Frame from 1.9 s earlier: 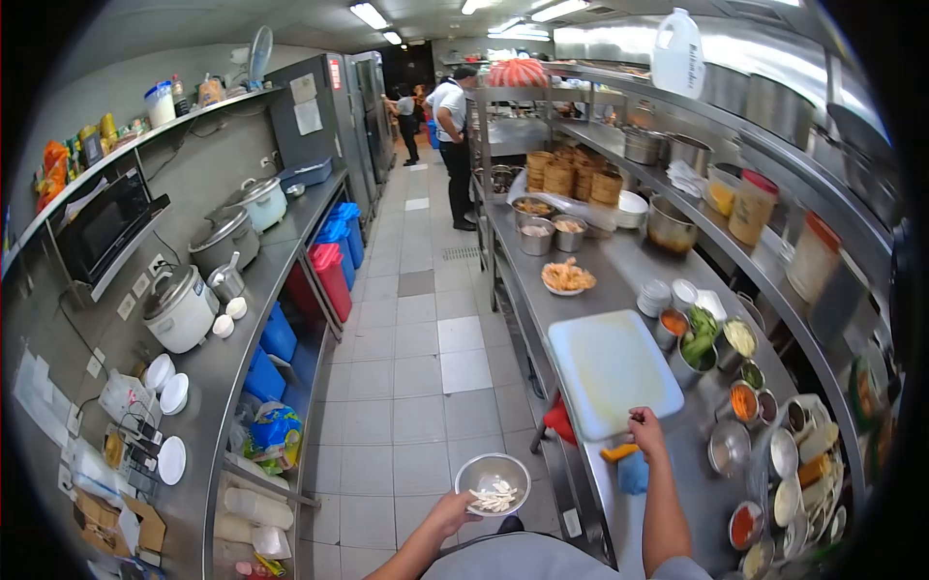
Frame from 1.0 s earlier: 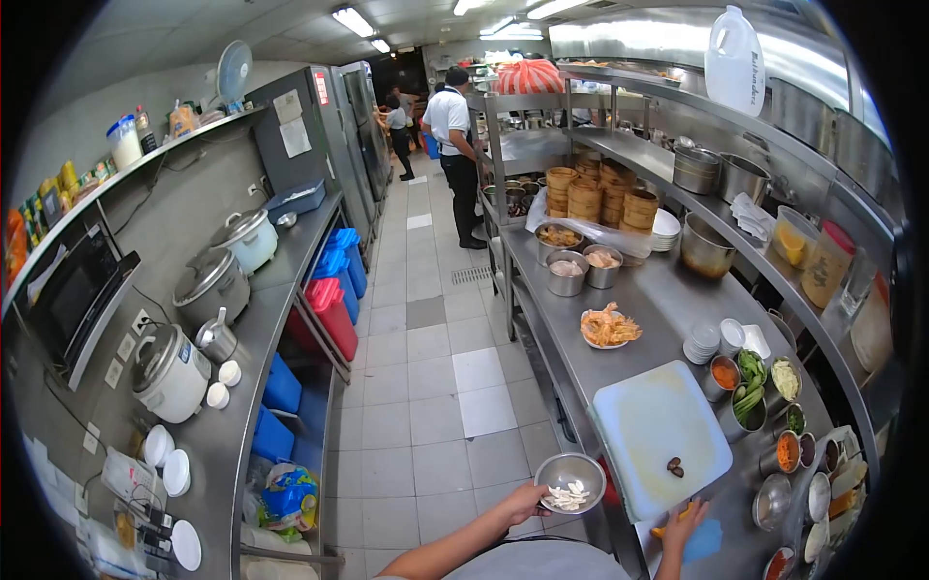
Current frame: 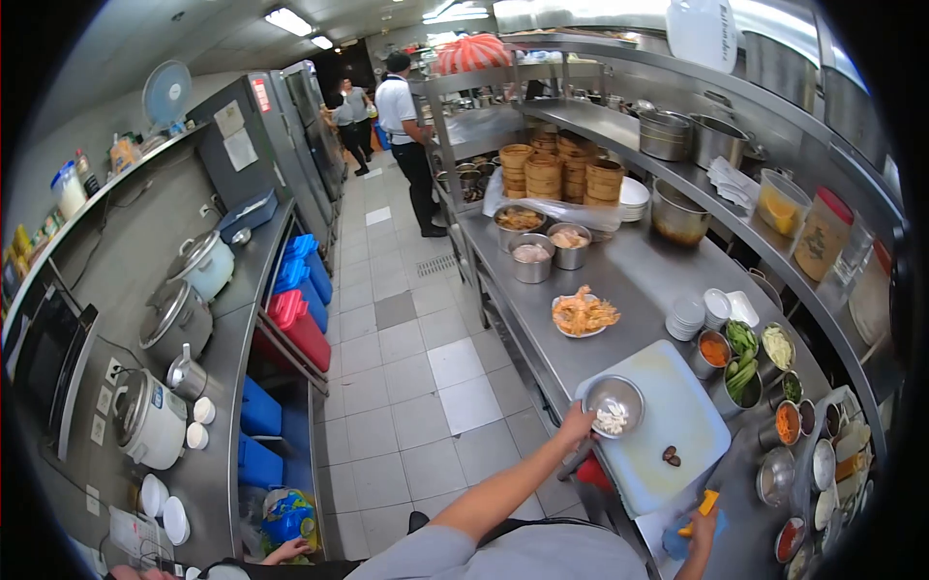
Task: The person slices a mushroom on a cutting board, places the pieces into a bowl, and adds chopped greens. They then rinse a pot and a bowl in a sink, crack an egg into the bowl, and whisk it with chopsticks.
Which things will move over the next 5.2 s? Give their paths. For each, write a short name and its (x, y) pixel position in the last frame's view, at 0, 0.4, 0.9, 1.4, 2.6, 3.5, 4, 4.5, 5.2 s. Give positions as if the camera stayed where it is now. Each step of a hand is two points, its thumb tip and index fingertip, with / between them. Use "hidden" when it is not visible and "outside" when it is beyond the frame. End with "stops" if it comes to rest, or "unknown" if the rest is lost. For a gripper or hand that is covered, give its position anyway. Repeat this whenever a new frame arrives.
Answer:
small steel bowl with white slices: (613, 406) (634, 370) stops
chef's knife with yellow handle: (679, 515) (702, 507) (690, 505) stops
left hand: (595, 408)/(594, 400) (618, 371)/(614, 368) (612, 377)/(612, 375) stops
right hand: (695, 509)/(709, 495) (705, 505)/(710, 500) (690, 498)/(686, 504) (686, 501)/(683, 505) (685, 502)/(683, 506) (687, 500)/(684, 506) (689, 500)/(693, 499) stops

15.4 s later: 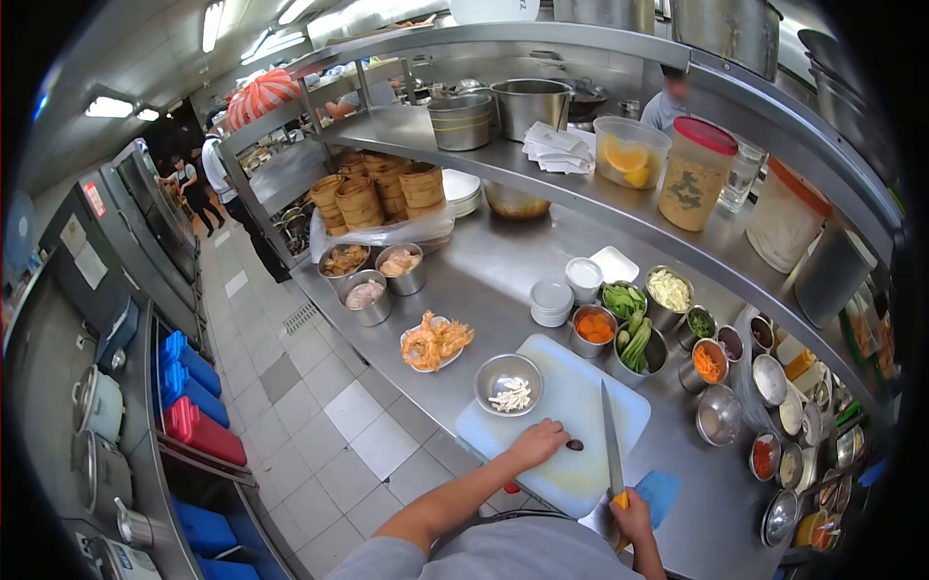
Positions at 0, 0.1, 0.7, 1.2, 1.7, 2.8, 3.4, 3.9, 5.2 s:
chef's knife with yellow handle: (614, 465) (613, 465) (605, 451) (596, 444) (591, 443) (579, 431) (578, 433) stops
dark brown mushroom: (575, 445) (575, 445) (613, 443) (610, 445) (601, 444) (592, 443) stops
dark brown mushroom: (594, 449) (594, 449) (594, 449) (594, 449) (594, 449) (594, 449) (594, 449) (594, 449) (577, 438)
left hand: (558, 443)/(569, 435) (557, 442)/(568, 434) (574, 447)/(580, 443) (585, 448)/(585, 446) (581, 447)/(582, 446) (577, 448)/(577, 446) (576, 446)/(575, 445) (575, 445)/(574, 443) (551, 447)/(558, 437)
right hand: (612, 503)/(621, 493) (612, 501)/(621, 491) (610, 487)/(618, 475) (607, 479)/(612, 469) (599, 475)/(606, 468) (587, 471)/(594, 463) stops

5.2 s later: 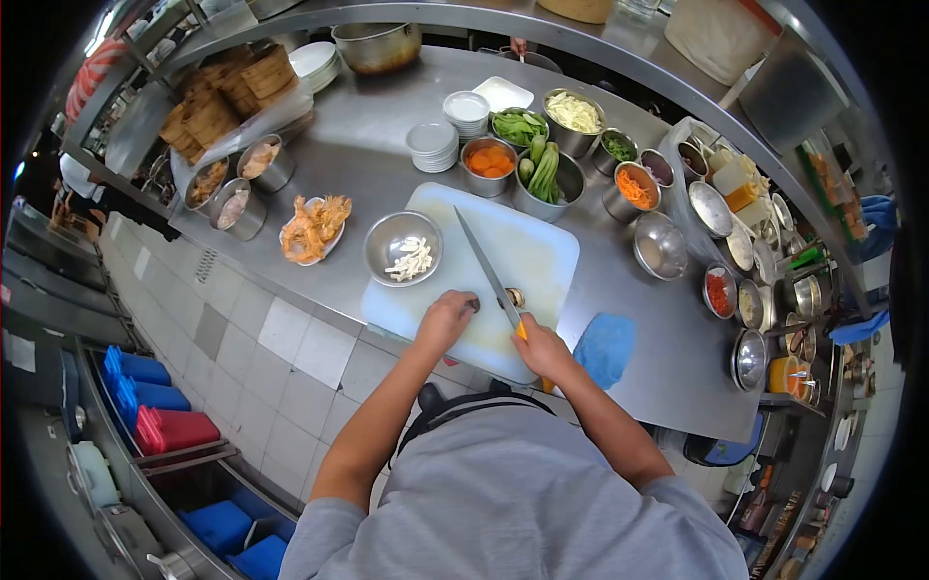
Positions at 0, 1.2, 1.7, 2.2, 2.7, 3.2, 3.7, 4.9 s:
dark brown mushroom: (473, 303) (491, 306) (493, 306) (493, 304) (495, 303) (493, 305) (496, 302) (502, 302)
left hand: (469, 310)/(473, 295) (487, 305)/(487, 300) (486, 305)/(485, 300) (482, 305)/(483, 302) (481, 304)/(481, 300) (483, 304)/(485, 298) (482, 301)/(482, 299) (482, 320)/(502, 297)

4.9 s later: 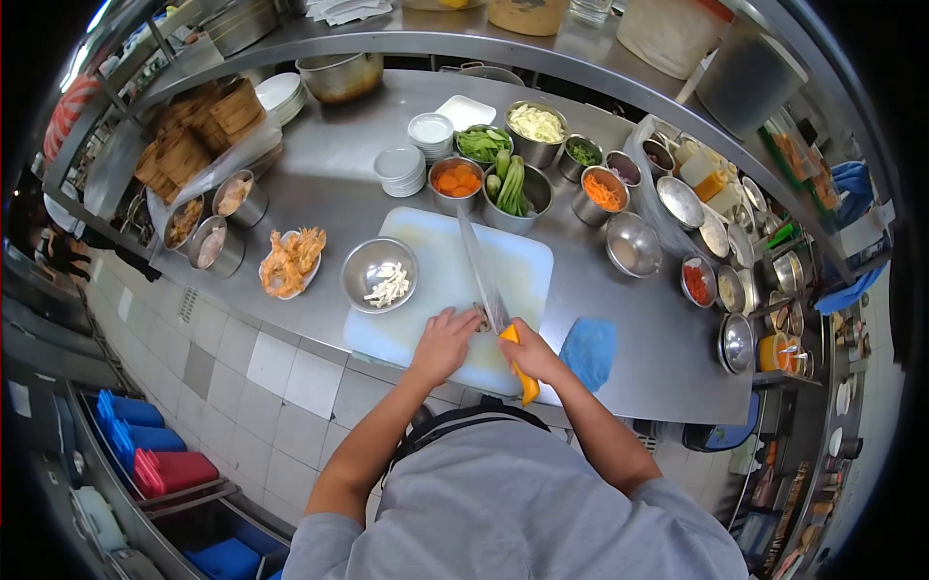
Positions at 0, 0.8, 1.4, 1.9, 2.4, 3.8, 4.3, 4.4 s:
chef's knife with yellow handle: (492, 302) (488, 336) (493, 335) (493, 348) (550, 343) (500, 316) (550, 344) (548, 339)
dark brown mushroom: hidden (495, 312) (492, 313) (492, 313) (492, 313) (492, 313) (380, 279) (383, 278)
dark brown mushroom: (480, 318) (486, 314) (480, 317) (480, 317) (480, 317) (480, 317) (371, 280) (374, 279)
left hand: (463, 338)/(480, 314) (485, 323)/(487, 279) (474, 303)/(473, 274) (456, 327)/(451, 323) (381, 394)/(378, 374) (373, 287)/(367, 264) (356, 293)/(350, 291) (361, 292)/(354, 293)
right hand: (499, 339)/(505, 327) (529, 349)/(526, 327) (533, 348)/(529, 326) (538, 358)/(533, 336) (566, 376)/(566, 372) (519, 350)/(519, 342) (549, 360)/(556, 356) (544, 354)/(553, 345)

